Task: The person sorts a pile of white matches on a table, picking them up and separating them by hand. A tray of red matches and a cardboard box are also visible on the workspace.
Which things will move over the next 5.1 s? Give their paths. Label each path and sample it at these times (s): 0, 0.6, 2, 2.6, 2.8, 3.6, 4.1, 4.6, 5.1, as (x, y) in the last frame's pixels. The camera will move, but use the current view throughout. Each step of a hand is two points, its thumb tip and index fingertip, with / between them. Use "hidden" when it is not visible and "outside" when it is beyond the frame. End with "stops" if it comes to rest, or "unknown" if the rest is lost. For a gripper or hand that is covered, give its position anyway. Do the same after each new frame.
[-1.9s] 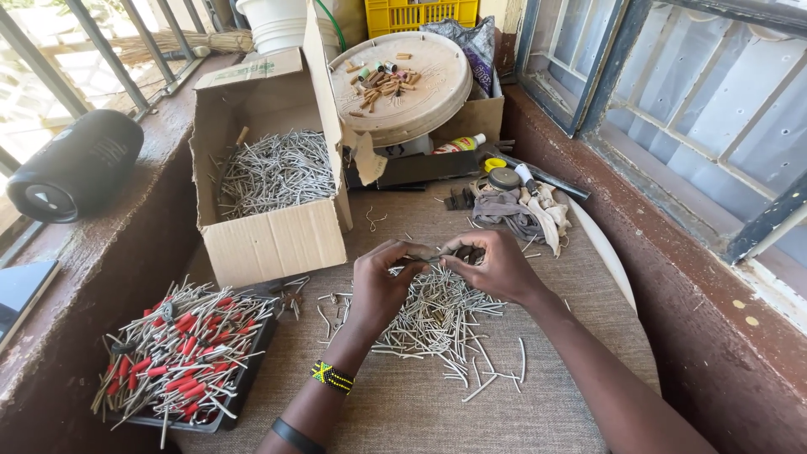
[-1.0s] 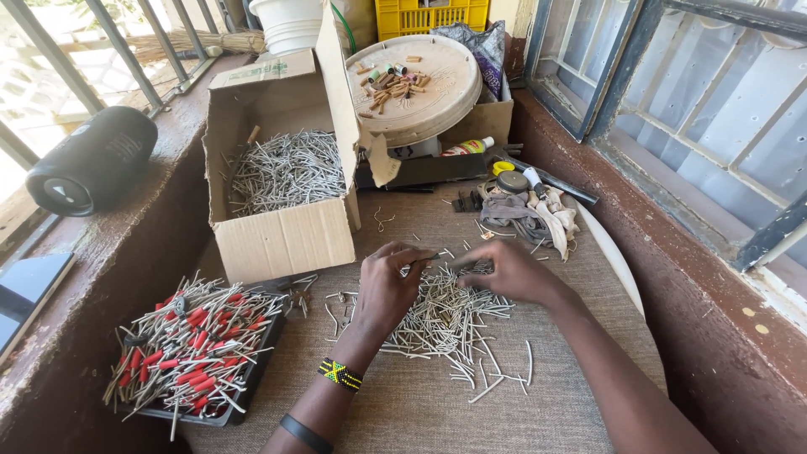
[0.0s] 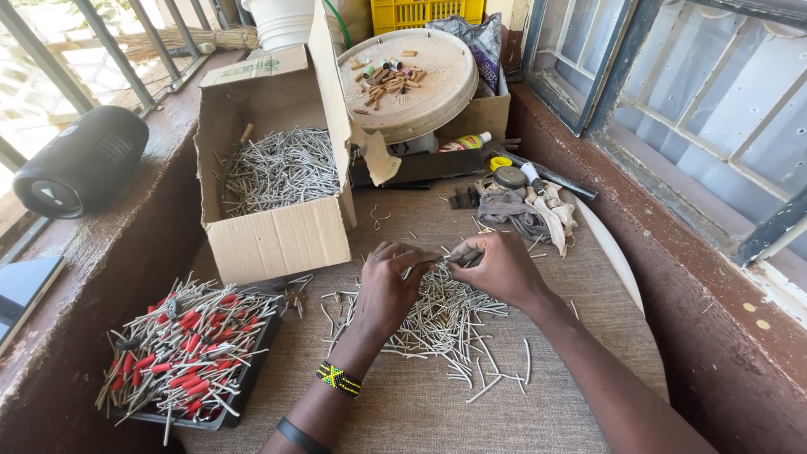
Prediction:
left hand: (434, 264)/(436, 257) (433, 259)/(436, 253) (430, 264)/(437, 259) (432, 267)/(441, 261) (436, 267)/(442, 262) (432, 266)/(438, 260) (433, 258)/(435, 254) (423, 251)/(427, 245) (431, 260)/(436, 254)
right hand: (447, 270)/(450, 264) (447, 265)/(447, 258) (448, 249)/(440, 251) (470, 284)/(462, 274) (464, 287)/(461, 278) (459, 298)/(452, 289) (439, 273)/(443, 272) (449, 263)/(442, 271) (451, 272)/(438, 270)

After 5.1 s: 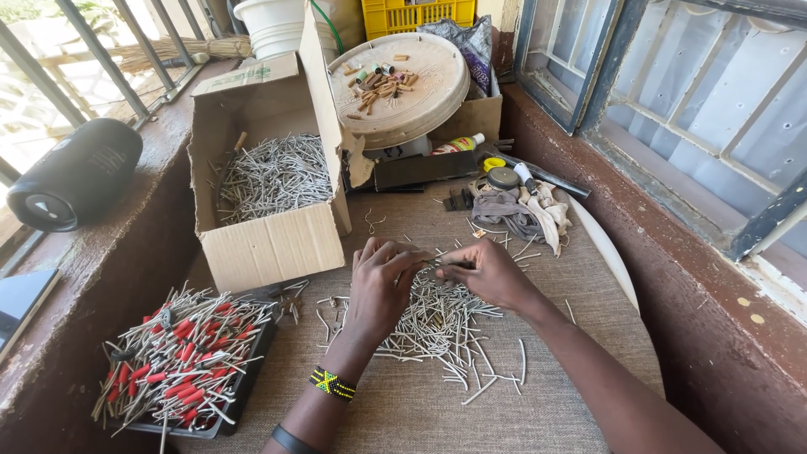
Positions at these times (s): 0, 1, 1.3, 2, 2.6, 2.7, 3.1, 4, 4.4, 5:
small bunch of white matches: (410, 265) (416, 268) (411, 272) (406, 265) (395, 260) (399, 264) (404, 260) (426, 261) (417, 254) hidden
left hand: (424, 263)/(429, 258) (419, 272)/(433, 273) (431, 271)/(435, 268) (430, 265)/(424, 253) (432, 268)/(417, 249) (432, 270)/(416, 248) (434, 270)/(411, 247) (427, 264)/(405, 245) (414, 258)/(391, 237) (424, 284)/(423, 279)
right hand: (445, 275)/(433, 273) (441, 273)/(436, 263) (440, 270)/(436, 265) (437, 266)/(430, 260) (450, 256)/(442, 251) (454, 255)/(443, 249) (439, 273)/(429, 267) (441, 275)/(440, 260) (418, 257)/(414, 252) (138, 363)/(111, 376)

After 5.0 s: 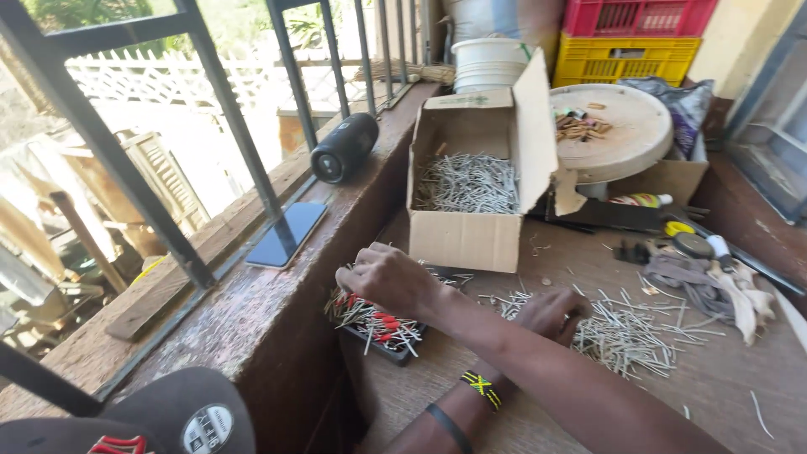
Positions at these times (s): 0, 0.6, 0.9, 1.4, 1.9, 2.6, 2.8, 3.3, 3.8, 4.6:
pile of white matches: (612, 334) (612, 334) (612, 334) (616, 340) (632, 325) stops
left hand: (582, 316)/(585, 310) (569, 310)/(575, 303) (537, 302)/(553, 292) (572, 331)/(579, 309) (558, 287)/(571, 274) (583, 322)/(584, 316) (576, 307)/(580, 303) (578, 296)/(574, 290) stops
right hand: (364, 281)/(351, 282) (405, 288)/(402, 299) (635, 317)/(632, 297) (628, 363)/(621, 342) (650, 326)/(636, 320) (634, 328)/(638, 318) (642, 317)/(631, 302) (623, 307)/(616, 292) (616, 309)/(608, 296) (601, 308)/(590, 277)

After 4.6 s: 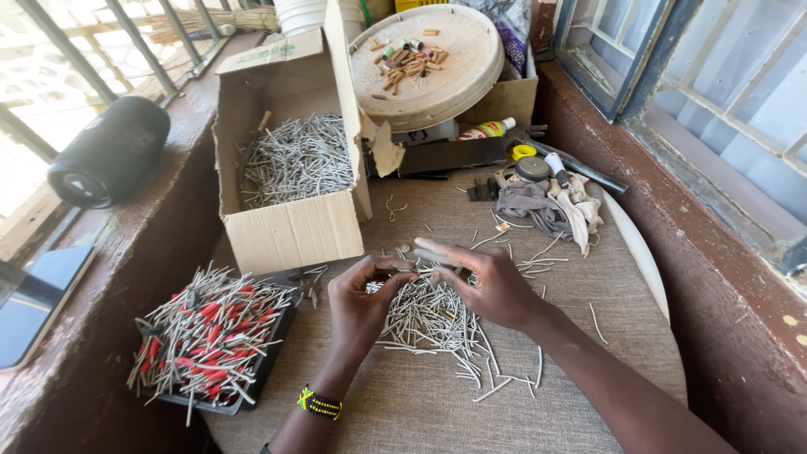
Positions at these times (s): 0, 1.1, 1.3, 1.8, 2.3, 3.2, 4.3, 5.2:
left hand: (417, 274)/(409, 266) (377, 332)/(383, 295) (413, 340)/(422, 275) (408, 251)/(410, 237) (392, 251)/(420, 243) (429, 273)/(442, 259) (406, 272)/(420, 273) (419, 276)/(435, 283)
right hand: (437, 275)/(419, 247) (468, 358)/(433, 266) (466, 327)/(448, 285) (480, 268)/(473, 261) (475, 271)/(470, 267) (483, 276)/(478, 266) (448, 284)/(445, 276) (468, 281)/(466, 270)

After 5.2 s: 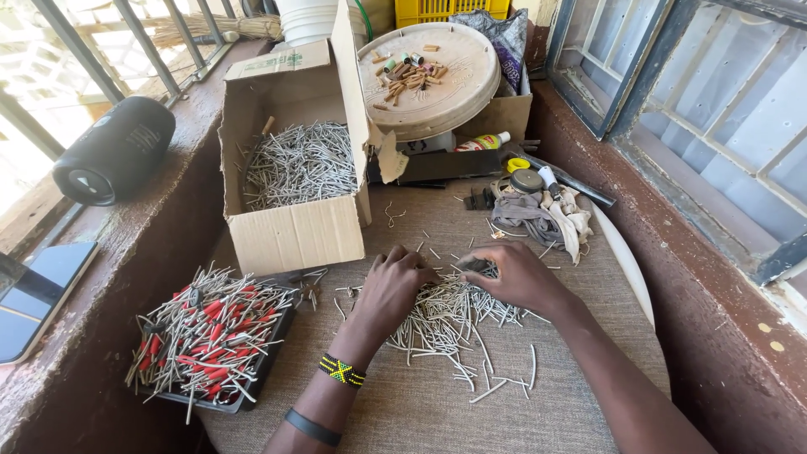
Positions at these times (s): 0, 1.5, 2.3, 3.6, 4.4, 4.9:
small bunch of white matches: hidden (425, 263) (443, 251) (459, 277) (437, 250) (440, 251)
left hand: (417, 279)/(432, 286) (437, 259)/(445, 255) (438, 256)/(440, 253) (479, 286)/(478, 282) (452, 255)/(446, 252) (450, 257)/(449, 254)
right hand: (465, 283)/(463, 273) (472, 253)/(468, 244) (471, 247)/(470, 236) (462, 244)/(452, 227) (462, 241)/(453, 229) (464, 249)/(452, 232)

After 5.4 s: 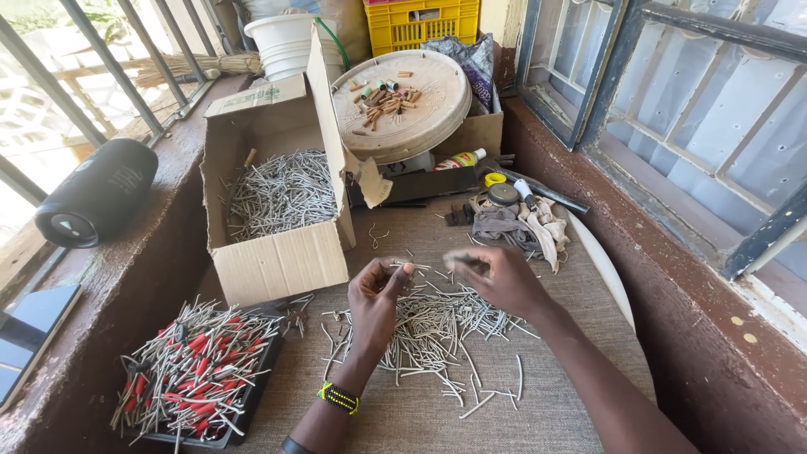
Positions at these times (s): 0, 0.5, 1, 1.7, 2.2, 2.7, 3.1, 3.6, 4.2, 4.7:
small bunch of white matches: (396, 269) (392, 270) (403, 276) (415, 272) (366, 273) (167, 348) hidden hidden hidden hidden
left hand: (411, 267)/(410, 267) (408, 269)/(406, 272) (423, 276)/(421, 274) (425, 276)/(421, 268) (381, 271)/(381, 267) (179, 334)/(181, 323) (372, 344)/(403, 319) (460, 324)/(465, 324) (462, 319)/(468, 318) (464, 312)/(463, 309)
right hand: (454, 271)/(449, 262) (456, 296)/(447, 292) (450, 273)/(448, 265) (443, 273)/(440, 266) (441, 265)/(439, 254) (467, 261)/(466, 258) (502, 336)/(486, 305) (503, 302)/(495, 285) (505, 324)/(501, 312) (507, 285)/(498, 279)

